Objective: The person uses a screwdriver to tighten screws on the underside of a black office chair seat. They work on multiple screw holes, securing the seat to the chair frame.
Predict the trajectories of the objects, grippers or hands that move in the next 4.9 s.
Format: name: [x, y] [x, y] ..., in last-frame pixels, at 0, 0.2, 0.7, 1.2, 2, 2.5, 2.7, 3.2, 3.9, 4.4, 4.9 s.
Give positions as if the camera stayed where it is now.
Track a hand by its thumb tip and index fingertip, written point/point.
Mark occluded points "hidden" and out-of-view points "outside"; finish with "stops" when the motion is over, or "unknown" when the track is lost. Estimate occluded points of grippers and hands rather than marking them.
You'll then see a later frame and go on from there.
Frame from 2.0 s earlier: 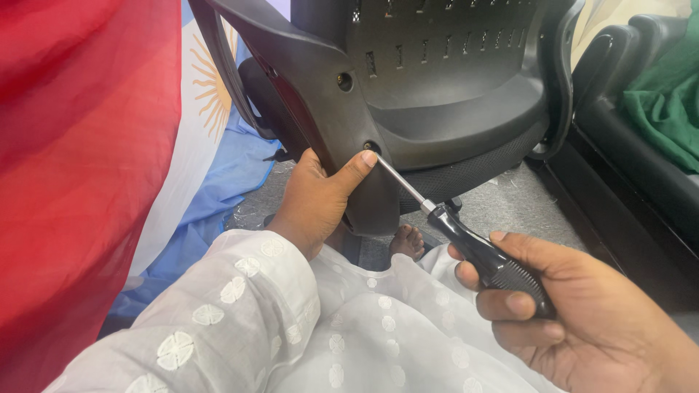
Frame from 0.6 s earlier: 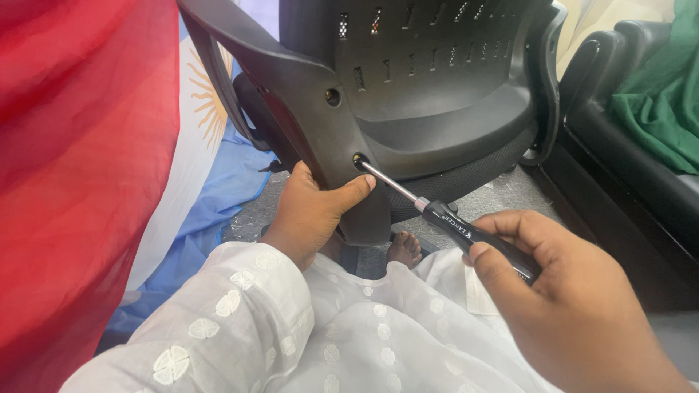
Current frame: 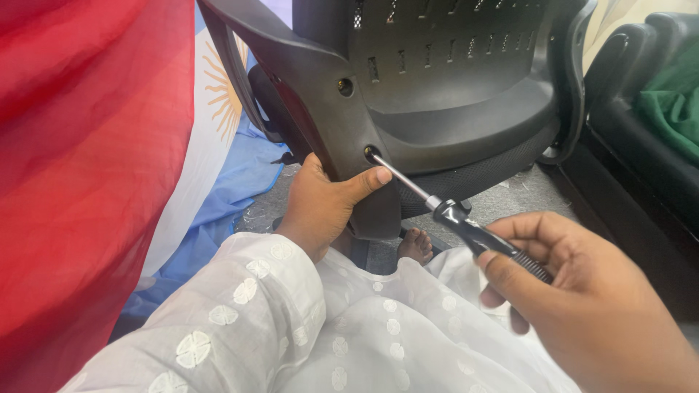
right hand: [485, 264]/[488, 248] [495, 257]/[499, 238] [502, 252]/[492, 262] [501, 238]/[480, 261] [499, 238]/[475, 261] [503, 258]/[485, 251] [497, 265]/[500, 235] [520, 233]/[491, 254] [508, 243]/[488, 242] [505, 264]/[495, 240] [518, 235]/[480, 267]

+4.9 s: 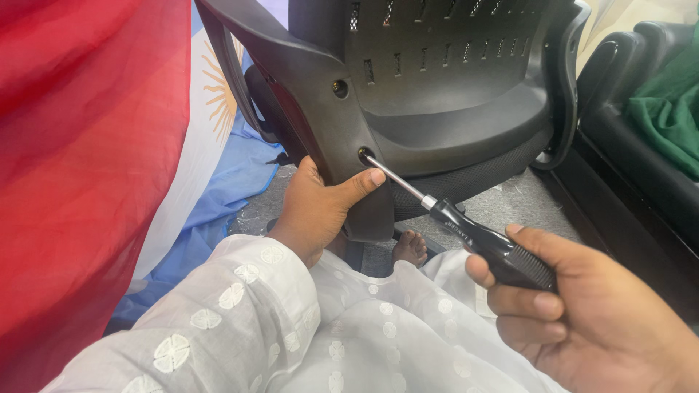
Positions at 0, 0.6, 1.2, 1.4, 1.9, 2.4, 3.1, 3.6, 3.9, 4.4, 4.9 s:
right hand: [509, 234]/[472, 266] [507, 276]/[518, 245] [501, 265]/[507, 249] [495, 275]/[515, 251] [508, 241]/[493, 248] [512, 232]/[489, 257] [493, 258]/[496, 250] [513, 266]/[497, 270] [489, 271]/[497, 244] [512, 251]/[497, 264] [503, 265]/[512, 245]

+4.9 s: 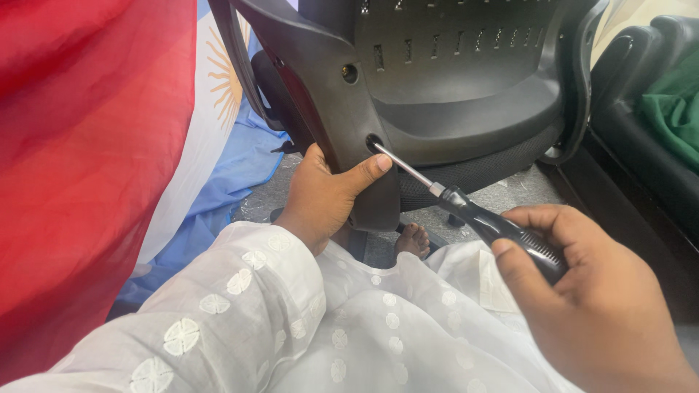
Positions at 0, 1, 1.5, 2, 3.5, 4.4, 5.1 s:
black-handled screwdriver: [478, 218] [473, 223] [474, 215] [477, 223] [465, 227] [463, 223] [470, 220]
right hand: [509, 259]/[518, 239] [520, 231]/[489, 255] [496, 249]/[498, 243] [513, 221]/[480, 258] [505, 229]/[476, 249] [490, 245]/[479, 251] [505, 215]/[464, 246]

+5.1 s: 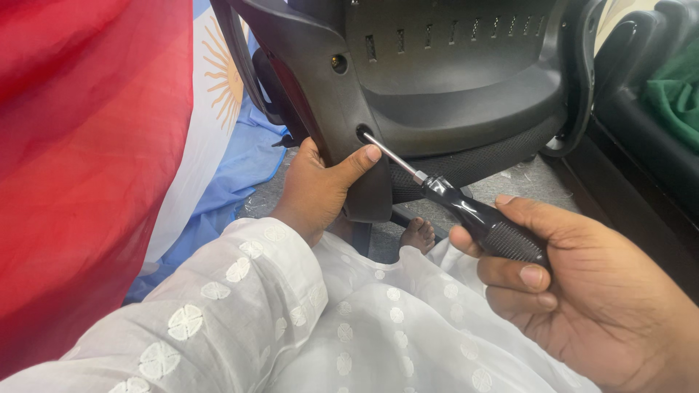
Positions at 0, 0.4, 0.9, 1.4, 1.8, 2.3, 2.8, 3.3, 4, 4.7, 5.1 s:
right hand: [498, 202]/[458, 234] [484, 240]/[486, 226] [481, 244]/[465, 229] [504, 218]/[469, 233] [499, 225]/[472, 231] [500, 211]/[475, 202] [489, 240]/[483, 224] [513, 208]/[484, 228] [496, 233]/[489, 239] [488, 247]/[497, 234] [512, 208]/[485, 237]

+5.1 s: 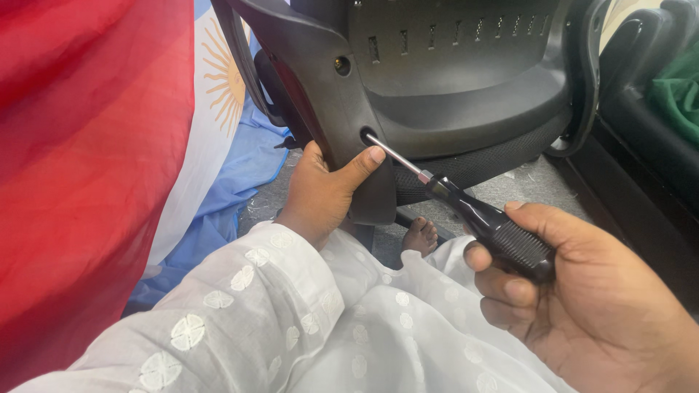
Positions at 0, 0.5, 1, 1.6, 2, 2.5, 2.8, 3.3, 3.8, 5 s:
right hand: [516, 210]/[489, 240] [493, 244]/[499, 229] [521, 218]/[493, 237] [494, 218]/[488, 215] [514, 206]/[481, 225] [510, 243]/[489, 235] [498, 247]/[499, 233] [512, 217]/[480, 240] [488, 242]/[488, 230] [501, 212]/[473, 231]

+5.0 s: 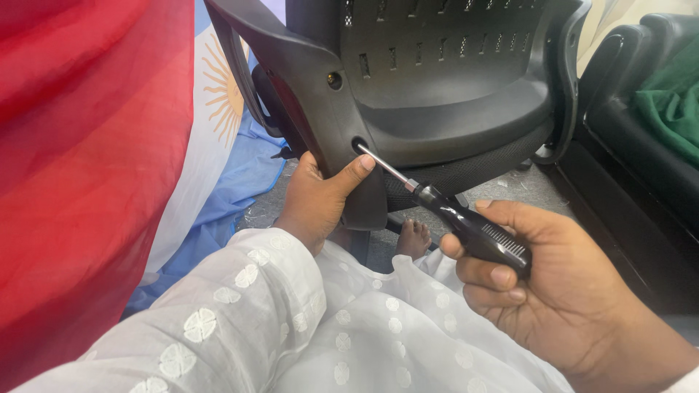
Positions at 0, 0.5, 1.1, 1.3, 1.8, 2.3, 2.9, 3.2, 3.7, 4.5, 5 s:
black-handled screwdriver: [451, 215] [446, 209] [444, 209] [442, 209] [445, 217] [440, 211] [446, 209] [441, 224] [492, 228] [435, 151] [439, 142]
left hand: [368, 158]/[347, 153] [367, 158]/[348, 151] [368, 159]/[347, 148] [368, 159]/[348, 148] [368, 160]/[348, 147] [367, 159]/[349, 147] [365, 161]/[345, 149] [366, 161]/[350, 154] [319, 103]/[316, 117] [340, 77]/[333, 100] [347, 86]/[328, 106]
right hand: [484, 214]/[459, 232] [464, 230]/[458, 225] [460, 230]/[453, 225] [456, 240]/[458, 226] [471, 214]/[454, 226] [455, 242]/[457, 224] [469, 201]/[456, 216] [466, 222]/[451, 241] [529, 248]/[503, 234] [446, 186]/[440, 152] [447, 164]/[447, 135]

